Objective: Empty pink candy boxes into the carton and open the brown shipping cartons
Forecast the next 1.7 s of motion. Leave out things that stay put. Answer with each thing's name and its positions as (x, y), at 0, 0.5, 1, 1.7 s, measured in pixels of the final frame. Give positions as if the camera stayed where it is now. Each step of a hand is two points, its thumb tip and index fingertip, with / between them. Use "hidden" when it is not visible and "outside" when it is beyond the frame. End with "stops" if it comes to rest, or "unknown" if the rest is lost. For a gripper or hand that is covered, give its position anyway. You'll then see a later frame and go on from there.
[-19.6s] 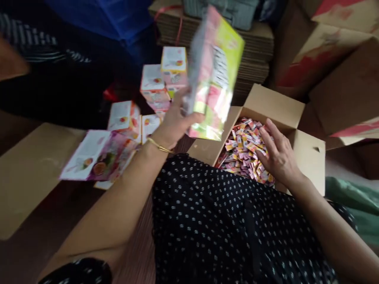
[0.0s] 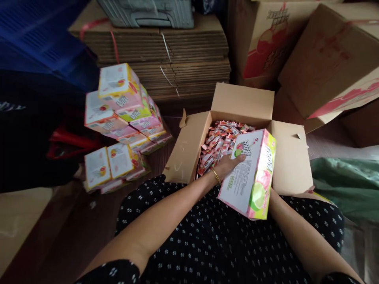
green and pink candy box: (251, 174) (250, 161) (245, 154) (245, 161)
left hand: (248, 155)/(242, 163) (235, 146)/(228, 156) (227, 142)/(216, 145) (235, 140)/(221, 148)

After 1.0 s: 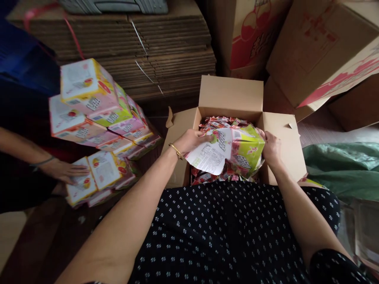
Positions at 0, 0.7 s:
left hand: (217, 139)/(206, 143) (225, 136)/(212, 146)
right hand: (259, 129)/(260, 141) (251, 139)/(253, 146)

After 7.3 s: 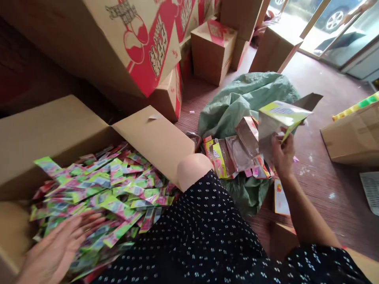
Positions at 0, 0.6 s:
green and pink candy box: (281, 128) (226, 153)
left hand: (100, 206)/(100, 209) (226, 151)/(221, 131)
right hand: (271, 139)/(275, 131) (225, 163)/(226, 156)

